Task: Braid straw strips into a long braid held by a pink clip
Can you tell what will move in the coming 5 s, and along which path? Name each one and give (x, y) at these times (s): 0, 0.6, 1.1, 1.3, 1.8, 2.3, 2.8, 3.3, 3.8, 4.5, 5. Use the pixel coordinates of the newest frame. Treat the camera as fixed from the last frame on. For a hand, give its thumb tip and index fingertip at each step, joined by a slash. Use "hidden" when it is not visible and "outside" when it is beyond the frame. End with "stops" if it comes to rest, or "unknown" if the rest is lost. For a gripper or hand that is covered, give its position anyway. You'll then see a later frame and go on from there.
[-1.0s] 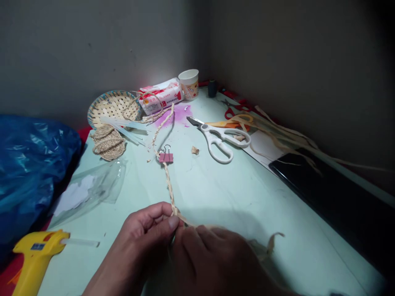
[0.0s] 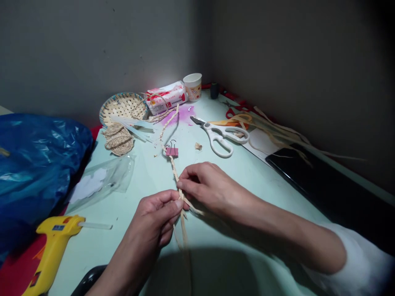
straw braid with loose ends: (180, 191) (179, 195) (178, 198) (178, 199) (177, 195) (179, 194) (181, 196) (176, 199) (178, 201) (182, 197) (181, 198)
left hand: (186, 196)/(184, 207) (184, 206)/(179, 227) (176, 210)/(183, 224) (183, 219)/(189, 230) (187, 205)/(188, 212) (189, 199)/(187, 211) (189, 197)/(184, 211) (185, 203)/(181, 207) (190, 211)/(184, 206) (188, 208)/(189, 212) (184, 209)/(185, 220)
right hand: (184, 182)/(185, 195) (184, 201)/(186, 212) (183, 201)/(182, 212) (182, 204)/(183, 217) (181, 200)/(182, 210) (188, 201)/(186, 196) (196, 205)/(197, 211) (192, 240)/(190, 243) (179, 217)/(184, 206) (191, 202)/(195, 213) (186, 201)/(186, 213)

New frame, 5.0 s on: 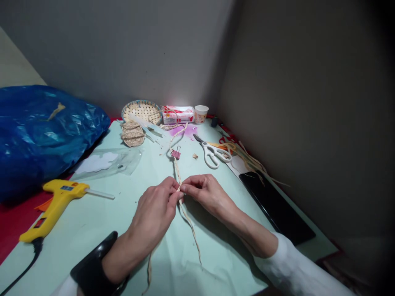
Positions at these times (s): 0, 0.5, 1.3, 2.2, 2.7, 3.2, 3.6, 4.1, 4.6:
single straw strip: hidden hidden hidden hidden hidden hidden (251, 165) (224, 202) (209, 203)
left hand: (181, 191)/(180, 198) (190, 205)/(192, 212) (187, 186)/(182, 197) (190, 187)/(182, 195) (188, 185)/(179, 195) (188, 185)/(179, 195) (187, 185)/(177, 195) (188, 187)/(181, 195) (186, 186)/(181, 194)
right hand: (183, 186)/(180, 196) (181, 185)/(177, 190) (186, 188)/(185, 181) (211, 181)/(205, 181) unknown

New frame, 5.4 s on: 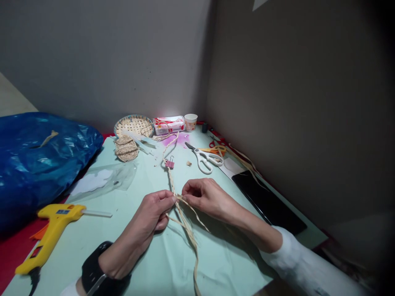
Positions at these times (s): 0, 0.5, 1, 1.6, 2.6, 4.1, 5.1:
single straw strip: (209, 216) (190, 231) (219, 226) (211, 219) (206, 223) hidden hidden
right hand: (185, 198)/(185, 201) (179, 206)/(179, 204) (183, 196)/(182, 201) (177, 198)/(183, 206) (184, 198)/(178, 200) (183, 204)/(184, 206) (169, 205)/(175, 212)

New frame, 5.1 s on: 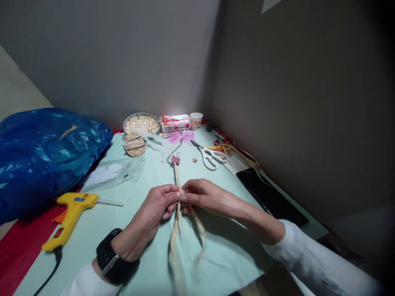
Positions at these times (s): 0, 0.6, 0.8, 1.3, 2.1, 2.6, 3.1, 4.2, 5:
left hand: (185, 192)/(184, 195) (186, 190)/(183, 192) (185, 191)/(181, 190) (182, 191)/(180, 190) (187, 213)/(191, 217) (182, 188)/(183, 192) (188, 192)/(184, 202) (184, 194)/(174, 202) (183, 197)/(180, 205)
right hand: (179, 195)/(184, 202) (186, 195)/(187, 201) (184, 193)/(185, 200) (182, 193)/(181, 198) (184, 192)/(185, 196) (185, 191)/(189, 191) (186, 193)/(185, 200) (191, 208)/(185, 210) (186, 190)/(183, 188)

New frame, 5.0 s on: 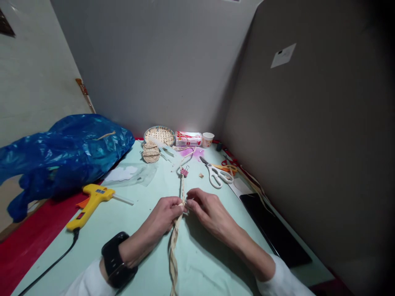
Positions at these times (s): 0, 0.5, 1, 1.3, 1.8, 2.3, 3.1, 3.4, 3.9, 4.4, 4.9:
straw braid with loose ends: (183, 201) (185, 200) (187, 201) (189, 199) (187, 201) (188, 202) (185, 202) (185, 202) (188, 202) (190, 200) (192, 200)
left hand: (188, 206)/(184, 213) (185, 207)/(185, 218) (190, 218)/(192, 228) (195, 218)/(191, 234) (192, 205)/(186, 213) (192, 208)/(186, 211) (192, 208)/(184, 215) (192, 211)/(186, 217) (186, 212)/(181, 225) (196, 231)/(196, 241) (194, 201)/(194, 213)
right hand: (191, 200)/(188, 199) (186, 203)/(189, 217) (188, 202)/(184, 212) (190, 200)/(187, 208) (189, 203)/(193, 218) (193, 212)/(190, 208) (190, 224)/(189, 229) (187, 208)/(185, 213) (187, 207)/(196, 222) (191, 205)/(183, 210) (192, 206)/(195, 217)

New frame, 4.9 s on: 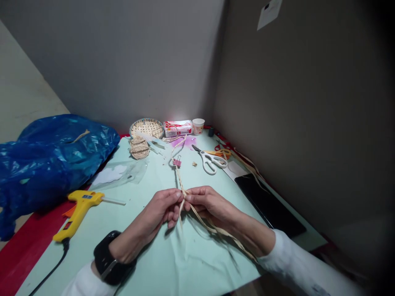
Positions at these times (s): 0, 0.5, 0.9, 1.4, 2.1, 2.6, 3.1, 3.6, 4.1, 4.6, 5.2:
left hand: (185, 193)/(187, 204) (187, 205)/(184, 209) (185, 205)/(183, 209) (184, 203)/(180, 210) (185, 202)/(179, 211) (185, 206)/(184, 216) (185, 210)/(184, 224) (200, 241)/(199, 257) (188, 196)/(189, 199) (187, 209)/(186, 204) (187, 203)/(180, 213)
right hand: (184, 198)/(188, 209) (182, 201)/(183, 203) (182, 203)/(184, 208) (187, 204)/(187, 210) (181, 218)/(181, 219) (179, 203)/(190, 215) (186, 199)/(190, 214) (184, 196)/(178, 204) (183, 200)/(183, 214) (184, 204)/(179, 215) (187, 207)/(185, 211)

